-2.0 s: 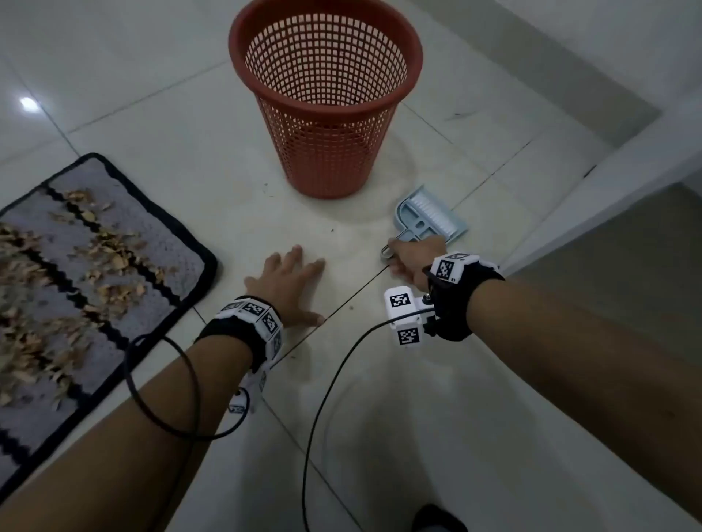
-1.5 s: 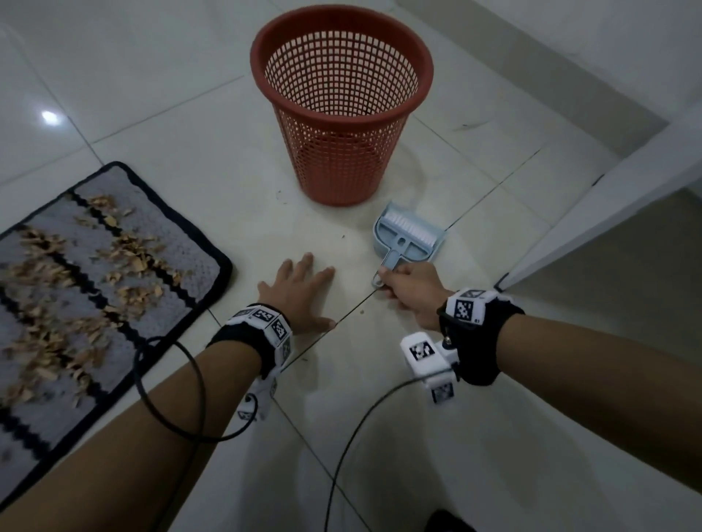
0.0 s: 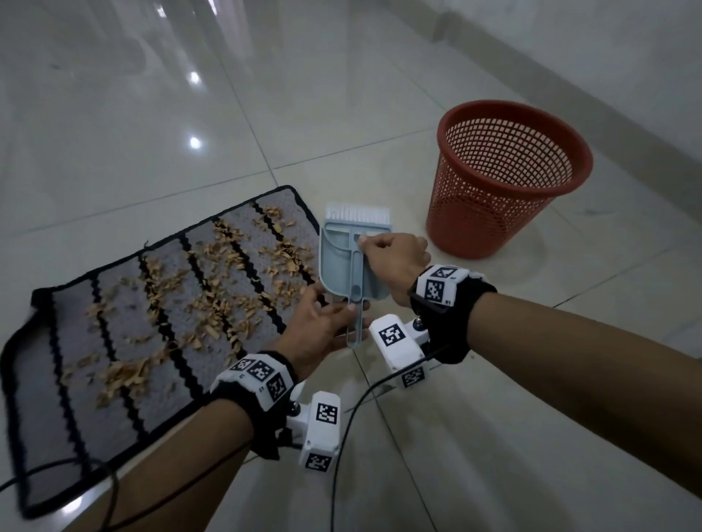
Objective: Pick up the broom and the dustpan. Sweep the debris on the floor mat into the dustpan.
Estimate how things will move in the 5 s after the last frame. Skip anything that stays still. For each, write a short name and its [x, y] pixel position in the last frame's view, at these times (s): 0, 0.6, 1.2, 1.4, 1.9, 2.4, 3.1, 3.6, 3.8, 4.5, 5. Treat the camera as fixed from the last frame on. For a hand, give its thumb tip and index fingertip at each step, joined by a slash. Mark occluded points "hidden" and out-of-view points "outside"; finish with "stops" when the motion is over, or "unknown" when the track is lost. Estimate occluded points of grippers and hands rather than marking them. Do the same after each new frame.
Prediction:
small light blue hand brush: [356, 230] [254, 221] [35, 282] [25, 304] [7, 378] [10, 383] [51, 410] [88, 364] [70, 403] [76, 365] [64, 281]
small light blue dustpan: [351, 265] [207, 281] outside outside [13, 492] outside outside outside [61, 513] [76, 470] [74, 444]
tan debris flakes: [211, 302] [211, 302] [211, 302] [211, 302] [211, 302] [202, 299] [211, 281] [227, 290] [215, 273] [221, 275] [209, 312]
left hand: [358, 309]/[342, 290] [205, 326]/[189, 307] outside outside [52, 528]/outside outside outside outside outside/[6, 522] [106, 504]/[22, 479] [103, 473]/[17, 453]
right hand: [359, 231]/[363, 243] [273, 236]/[290, 210] [43, 261]/[48, 257] [22, 287]/[31, 288] [29, 360]/[13, 363] [1, 364]/[17, 364] [33, 377]/[50, 380] [73, 330]/[95, 331] [53, 372]/[72, 375] [94, 334]/[97, 327] [49, 265]/[59, 262]

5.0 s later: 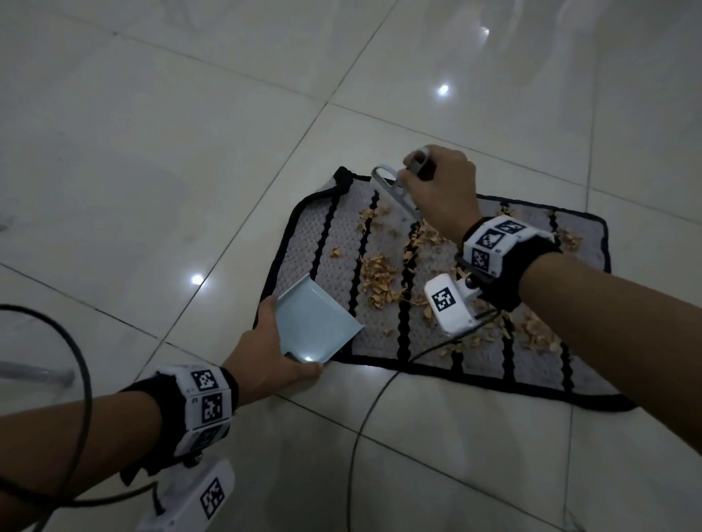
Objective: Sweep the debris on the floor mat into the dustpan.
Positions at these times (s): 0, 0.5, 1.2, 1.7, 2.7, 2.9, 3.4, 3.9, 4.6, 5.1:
small light blue hand brush: [398, 190] [362, 238] [365, 252] [418, 188] [370, 257] [361, 276] [374, 247] [405, 260] [431, 280] [441, 239]
small light blue dustpan: [315, 321] [316, 329] [319, 328] [343, 317] [351, 315] stops
tan debris flakes: [422, 274] [419, 283] [427, 283] [421, 279] [465, 268] [463, 272] [378, 310] [381, 312] [369, 317] [379, 311]
left hand: [323, 366]/[280, 292] [327, 372]/[281, 302] [329, 371]/[283, 300] [350, 358]/[322, 293] [364, 354]/[329, 303] [364, 356]/[331, 298] [360, 359]/[332, 305] [365, 360]/[326, 297] [358, 355]/[325, 301] [363, 360]/[329, 305]
right hand: [403, 171]/[406, 171] [381, 243]/[375, 238] [393, 249]/[380, 246] [425, 166]/[426, 178] [377, 256]/[386, 271] [369, 275]/[377, 290] [382, 242]/[381, 245] [412, 240]/[409, 250] [430, 262]/[434, 270] [442, 214]/[450, 229]

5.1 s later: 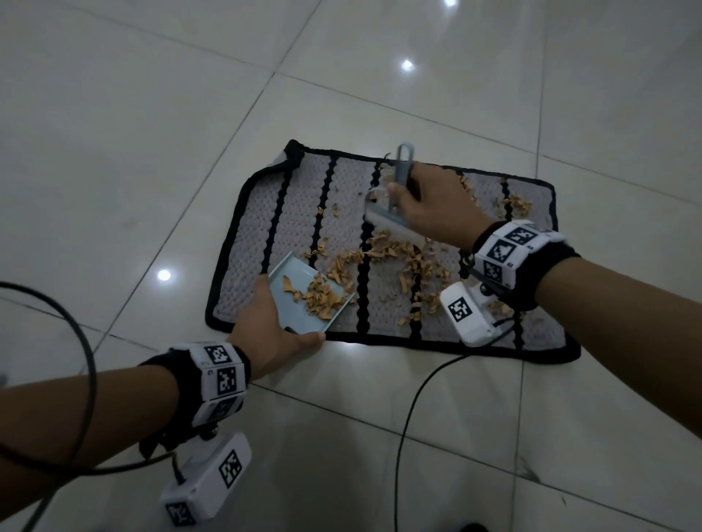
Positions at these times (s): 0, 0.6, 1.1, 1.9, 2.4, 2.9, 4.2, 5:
small light blue hand brush: [393, 208] [345, 228] [341, 234] [321, 268] [322, 250] [317, 243] [312, 269] [313, 242]
tan debris flakes: [335, 285] [322, 287] [316, 290] [309, 300] [305, 299] [306, 298] [296, 298] [304, 297]
right hand: [391, 182]/[401, 198] [347, 218]/[358, 227] [343, 220]/[355, 233] [332, 265]/[325, 259] [321, 256]/[332, 261] [322, 243]/[325, 242] [316, 266]/[314, 262] [321, 241]/[327, 244]

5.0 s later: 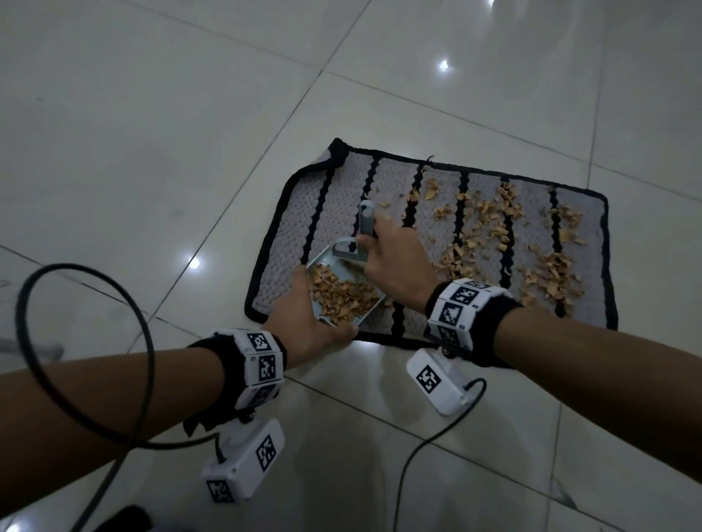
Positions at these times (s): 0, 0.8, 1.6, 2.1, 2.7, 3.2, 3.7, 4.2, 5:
small light blue hand brush: [355, 241] [358, 228] [311, 247] [384, 248] [400, 231] [420, 261] [415, 256] [407, 259] [382, 180]
small light blue dustpan: [343, 289] [343, 291] [280, 324] [285, 321] [319, 307] [328, 310] [331, 310] [342, 296] [353, 270]
tan debris flakes: [342, 295] [341, 296] [279, 328] [284, 326] [316, 312] [327, 314] [329, 314] [341, 300] [352, 275]
left hand: [359, 328]/[324, 276] [355, 330]/[320, 277] [297, 369]/[249, 307] [299, 369]/[254, 300] [324, 352]/[289, 284] [337, 357]/[305, 291] [341, 355]/[303, 288] [350, 338]/[320, 279] [367, 308]/[334, 259]
right hand: [363, 241]/[368, 244] [370, 227]/[366, 224] [314, 221]/[325, 231] [397, 226]/[404, 241] [417, 212]/[423, 224] [416, 238]/[431, 244] [414, 232]/[428, 243] [408, 235]/[423, 245] [392, 167]/[407, 177]

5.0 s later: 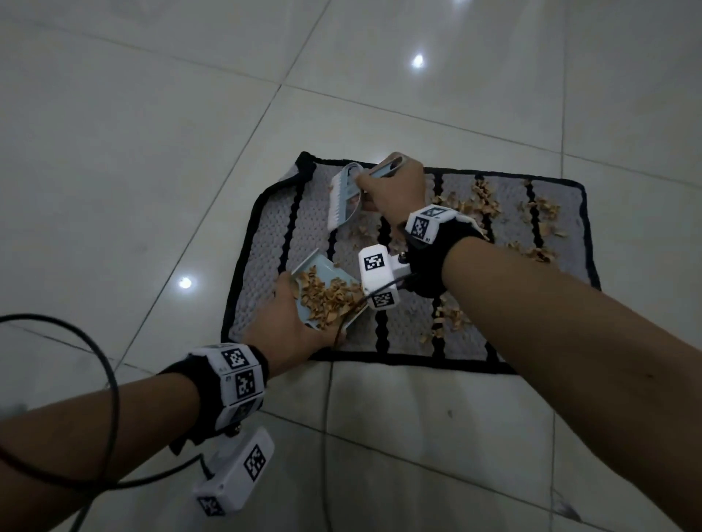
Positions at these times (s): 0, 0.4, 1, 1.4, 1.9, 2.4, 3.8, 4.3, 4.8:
small light blue hand brush: [349, 193] [406, 225] [395, 229] [439, 172] [407, 197] [412, 161] [398, 196] [458, 215] [463, 208]
small light blue dustpan: [328, 291] [331, 292] [334, 293] [349, 277] [352, 280] [353, 280] [356, 284] [372, 289] [389, 290]
tan debris flakes: [327, 296] [331, 298] [333, 298] [348, 283] [352, 285] [353, 285] [355, 290] [372, 294] [388, 295]
left hand: [345, 330]/[307, 280] [345, 335]/[304, 278] [348, 338]/[306, 277] [359, 317]/[322, 263] [366, 315]/[327, 267] [366, 317]/[326, 265] [367, 323]/[325, 267] [383, 332]/[351, 270] [399, 329]/[359, 259]
right hand: [357, 179]/[375, 188] [415, 203]/[429, 215] [401, 209]/[416, 220] [429, 151]/[435, 158] [422, 197]/[411, 195] [418, 161]/[412, 158] [411, 194]/[398, 187] [464, 214]/[454, 215] [462, 204]/[468, 222]

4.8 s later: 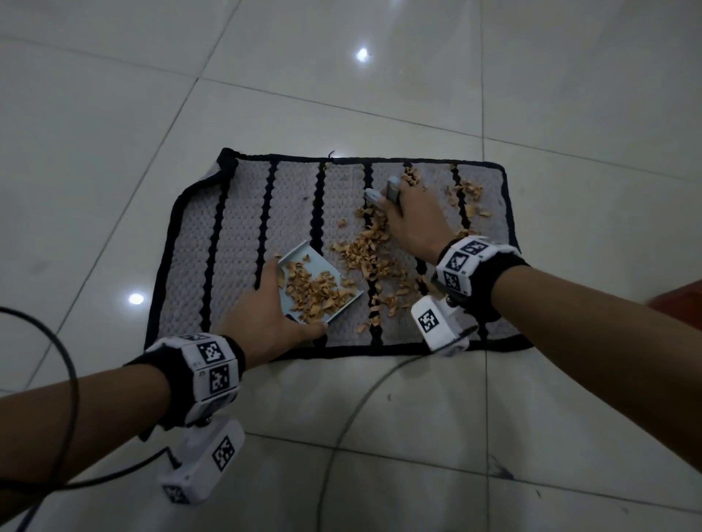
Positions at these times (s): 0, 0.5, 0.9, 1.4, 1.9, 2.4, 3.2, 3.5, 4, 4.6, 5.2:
small light blue hand brush: [382, 197] [330, 241] [324, 248] [328, 229] [278, 223] [322, 234] [268, 288] [324, 246] [426, 241] [396, 301] [391, 265]
small light blue dustpan: [316, 285] [319, 286] [319, 293] [301, 287] [259, 319] [266, 324] [264, 320] [295, 290] [335, 283] [295, 303] [299, 321]
tan debris flakes: [316, 291] [319, 288] [318, 294] [300, 288] [258, 324] [265, 327] [263, 326] [294, 292] [334, 287] [293, 305] [297, 324]
left hand: [328, 324]/[285, 257] [332, 327]/[279, 255] [334, 330]/[287, 267] [317, 331]/[270, 272] [276, 365]/[228, 306] [281, 372]/[234, 303] [283, 365]/[234, 295] [312, 337]/[268, 270] [342, 331]/[308, 256] [298, 349]/[275, 271] [303, 371]/[277, 288]
right hand: [380, 194]/[389, 211] [332, 238]/[339, 250] [328, 241]/[329, 248] [328, 210]/[332, 230] [280, 218]/[280, 220] [323, 227]/[321, 231] [269, 284]/[273, 287] [320, 222]/[326, 243] [439, 213]/[440, 243] [397, 288]/[408, 299] [390, 246]/[399, 263]

